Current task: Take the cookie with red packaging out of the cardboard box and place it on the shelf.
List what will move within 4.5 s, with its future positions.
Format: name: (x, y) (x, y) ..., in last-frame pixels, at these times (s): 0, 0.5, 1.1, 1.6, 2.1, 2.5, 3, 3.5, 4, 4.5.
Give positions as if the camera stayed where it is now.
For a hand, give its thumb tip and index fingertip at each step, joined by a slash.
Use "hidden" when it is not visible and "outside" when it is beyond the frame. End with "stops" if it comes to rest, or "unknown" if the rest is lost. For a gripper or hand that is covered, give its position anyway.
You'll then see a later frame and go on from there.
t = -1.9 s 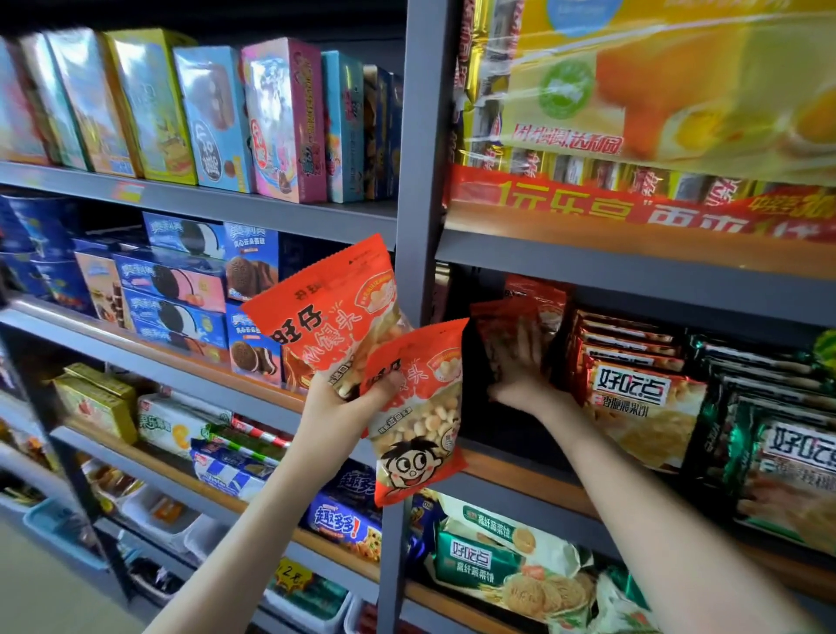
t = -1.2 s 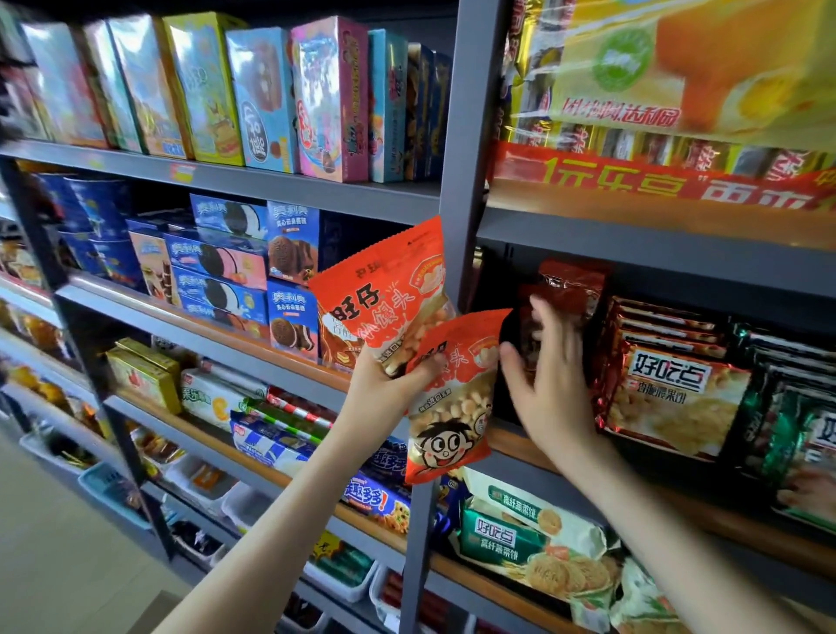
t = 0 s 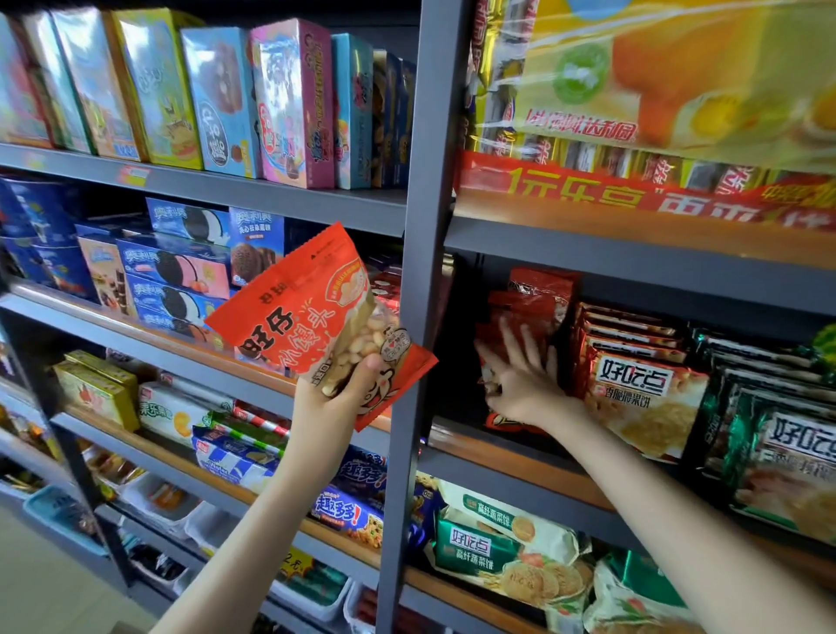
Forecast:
red Wangzai cookie bag: (519, 366) (516, 367) (511, 348) hidden hidden hidden hidden hidden hidden hidden
red Wangzai cookie bag: (323, 327) (333, 325) (356, 337) (533, 356) (508, 357) (515, 354) (525, 357) (524, 349) (518, 347) (511, 354)
left hand: (378, 355)/(378, 329) (387, 359)/(385, 329) (413, 367)/(403, 336) (543, 389)/(525, 370) (534, 400)/(509, 308) (515, 403)/(508, 314) (524, 411)/(484, 327) (490, 379)/(501, 320) (499, 394)/(507, 323) (631, 419)/(668, 355)
right hand: (486, 398)/(475, 338) (495, 408)/(478, 360) (480, 380)/(483, 329) (587, 396)/(598, 333) (619, 441)/(642, 353) (621, 436)/(639, 350) (530, 415)/(525, 337) (538, 400)/(519, 330) (513, 402)/(522, 328) (763, 494)/(804, 389)

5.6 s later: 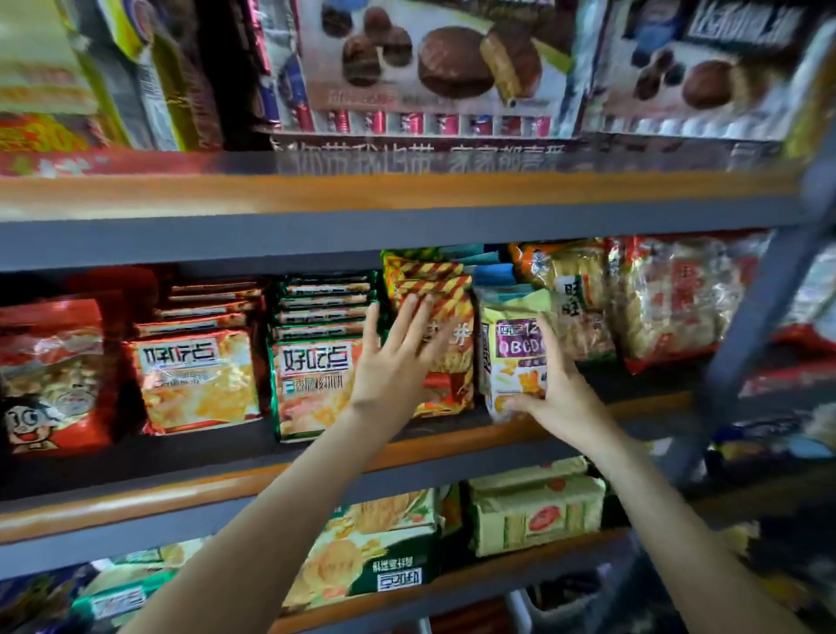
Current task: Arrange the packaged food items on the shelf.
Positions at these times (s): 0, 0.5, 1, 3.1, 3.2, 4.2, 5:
left hand: (443, 389)/(456, 307) (463, 388)/(470, 319) (629, 389)/(622, 332) (796, 347)/outside (745, 368)/(771, 301) outside outside
right hand: (502, 398)/(538, 308) (514, 386)/(559, 308) (706, 368)/(719, 333) (751, 322)/(721, 294) (743, 331)/(738, 279) outside outside

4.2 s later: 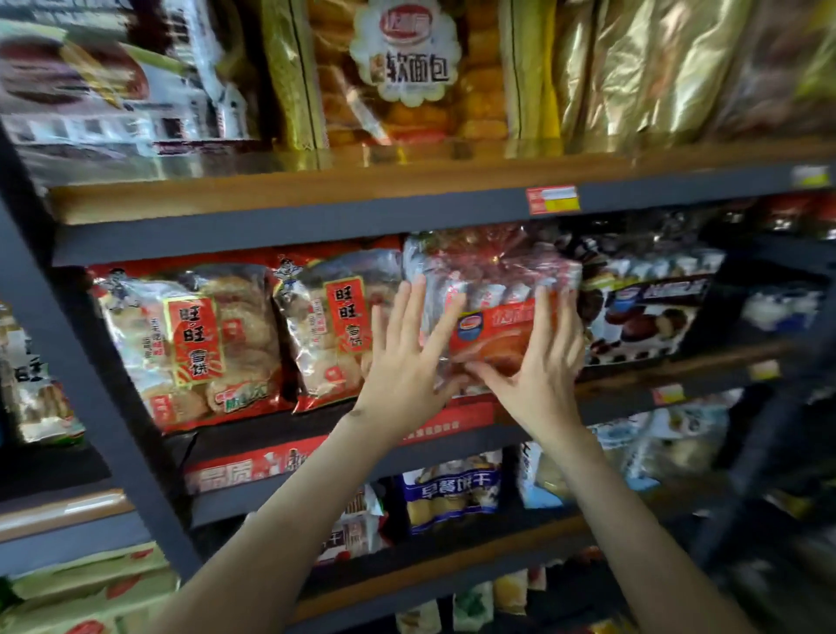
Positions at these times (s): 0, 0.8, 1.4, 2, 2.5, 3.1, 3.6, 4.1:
left hand: (461, 372)/(449, 290) (496, 392)/(527, 293) (539, 356)/(563, 268) (554, 293)/(584, 234) (169, 115)/outside (274, 114)/outside (410, 162)/(412, 50) (445, 93)/(405, 9)
right hand: (470, 355)/(540, 289) (587, 347)/(634, 279) (635, 330)/(729, 265) (629, 228)/(710, 133) (438, 155)/(383, 29) (416, 118)/(370, 19) (618, 93)/outside (608, 58)/outside

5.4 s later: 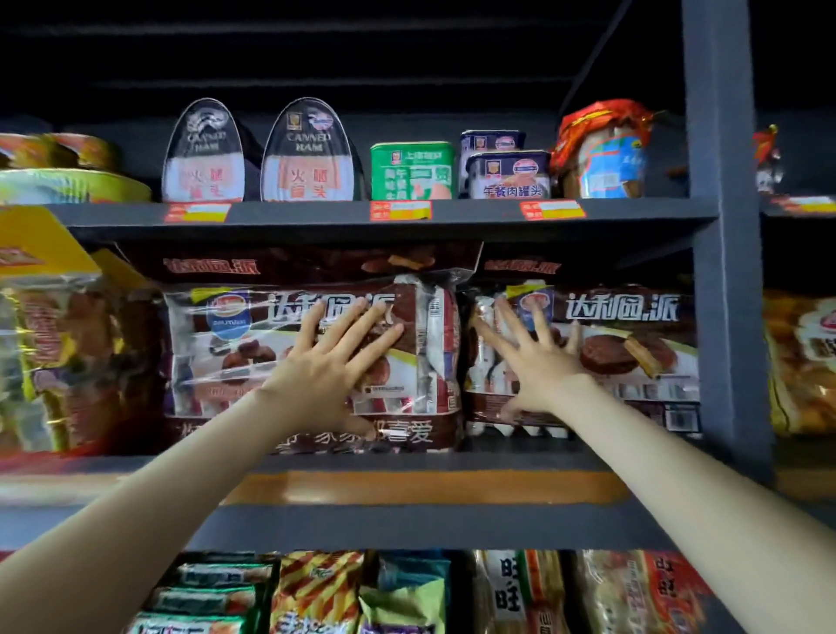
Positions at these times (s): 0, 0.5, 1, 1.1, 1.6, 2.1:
large yellow egg pie multipack: (52, 340) (52, 340) (52, 340) (52, 340) outside outside
left hand: (368, 443)/(392, 320) (370, 441)/(387, 319) (316, 363)/(297, 294) (229, 367)/(198, 287) (53, 386)/(15, 301) outside
right hand: (494, 415)/(480, 313) (535, 413)/(515, 296) (466, 335)/(474, 251) (406, 352)/(406, 256) (242, 367)/(245, 284) outside

